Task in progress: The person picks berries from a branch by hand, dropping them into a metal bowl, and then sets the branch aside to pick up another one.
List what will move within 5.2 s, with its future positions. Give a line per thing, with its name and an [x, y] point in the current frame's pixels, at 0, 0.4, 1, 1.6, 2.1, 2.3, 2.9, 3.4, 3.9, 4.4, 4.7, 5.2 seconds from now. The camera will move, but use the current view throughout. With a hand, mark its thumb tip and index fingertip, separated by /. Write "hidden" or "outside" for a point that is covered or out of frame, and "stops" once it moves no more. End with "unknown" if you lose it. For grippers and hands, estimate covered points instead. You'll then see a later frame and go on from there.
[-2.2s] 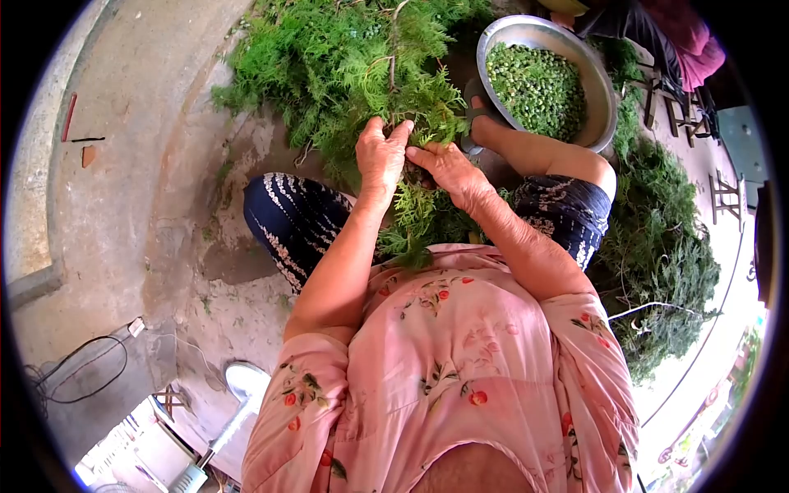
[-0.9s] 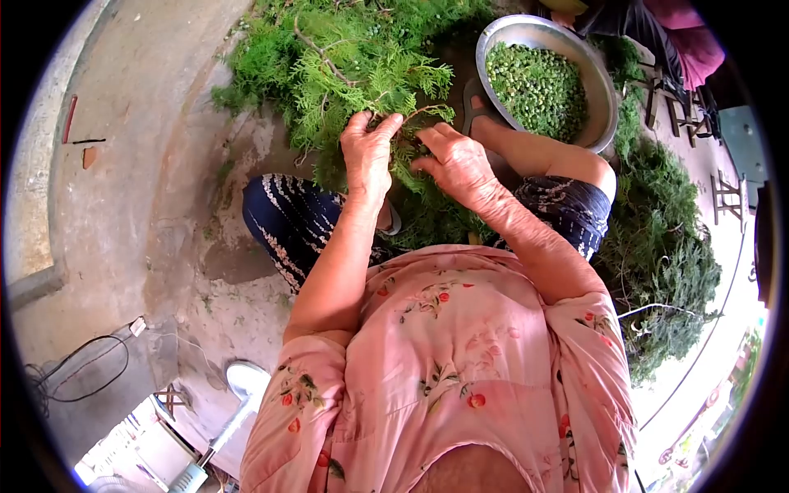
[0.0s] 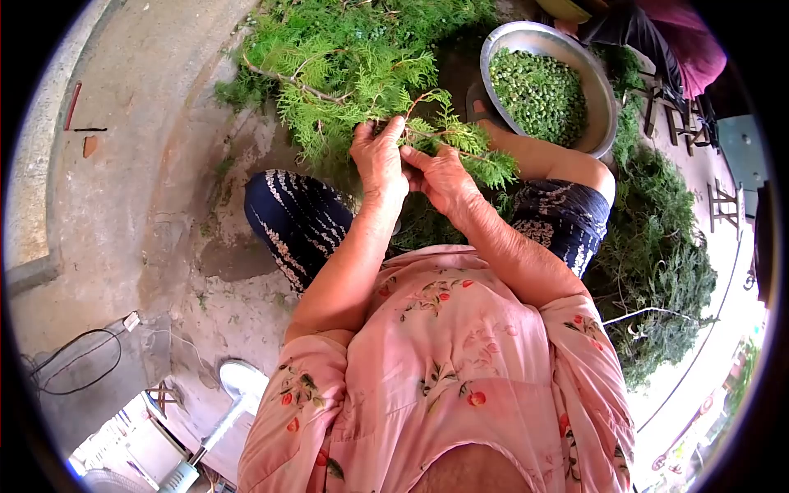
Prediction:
green cypress branch with berries: [372, 113] [359, 119] [366, 118] [377, 110] [384, 114] [355, 109] [368, 118] [360, 119] [373, 125] [367, 127] [363, 129] [373, 125]
left hand: [398, 118]/[390, 119] [365, 115]/[358, 117] [387, 119]/[366, 111] [403, 115]/[378, 97] [383, 102]/[383, 101] [348, 96]/[354, 97] [365, 103]/[382, 103] [362, 105]/[375, 107] [380, 104]/[394, 109] [377, 109]/[391, 111] [373, 108]/[383, 112] [373, 113]/[383, 120]
right hand: [404, 145]/[406, 151] [424, 176]/[418, 181] [559, 94]/[552, 88] [426, 162]/[434, 140] [409, 180]/[418, 185] [424, 205]/[426, 213] [556, 90]/[545, 87] [484, 124]/[478, 125] [456, 132]/[435, 133] [452, 133]/[423, 134] [443, 138]/[422, 140] [453, 146]/[442, 142]

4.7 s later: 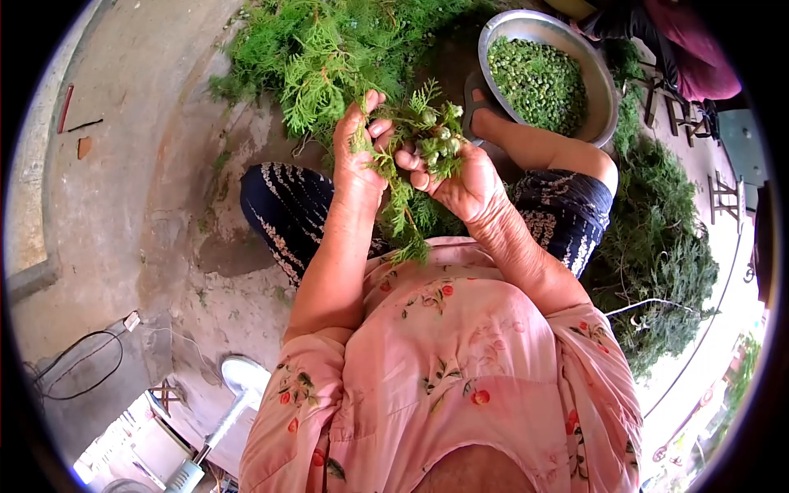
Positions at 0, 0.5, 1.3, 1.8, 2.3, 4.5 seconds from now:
green cypress branch with berries: [360, 118] [371, 114] [378, 119] [386, 115] [366, 110] [385, 104]
left hand: [370, 96]/[380, 101] [370, 101]/[381, 108] [380, 93]/[390, 101] [383, 103]/[393, 107] [346, 88]/[356, 97] [390, 103]/[378, 91]
right hand: [443, 126]/[422, 128] [453, 135]/[442, 130] [446, 136]/[431, 149] [448, 145]/[432, 168] [479, 141]/[460, 148] [479, 129]/[468, 113]

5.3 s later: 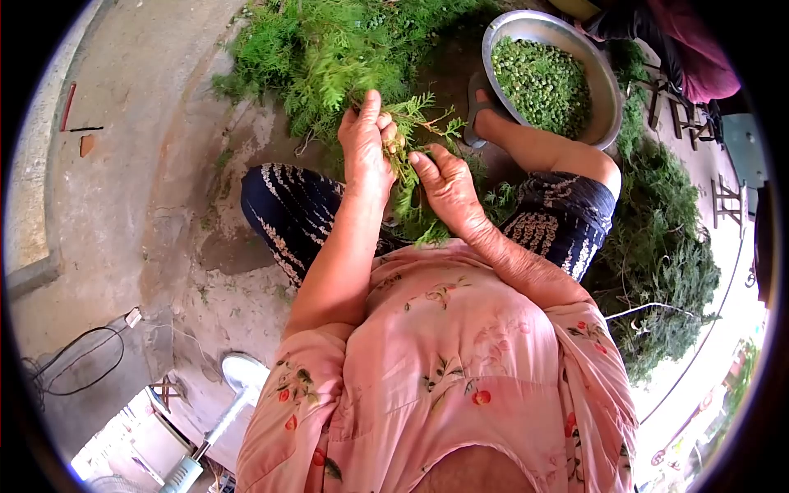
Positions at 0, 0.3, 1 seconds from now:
green cypress branch with berries: [367, 113] [375, 112] [388, 119]
left hand: [371, 91]/[374, 104] [381, 92]/[386, 110] [402, 105]/[399, 120]
right hand: [412, 159]/[419, 160] [440, 149]/[443, 160] [452, 133]/[451, 136]

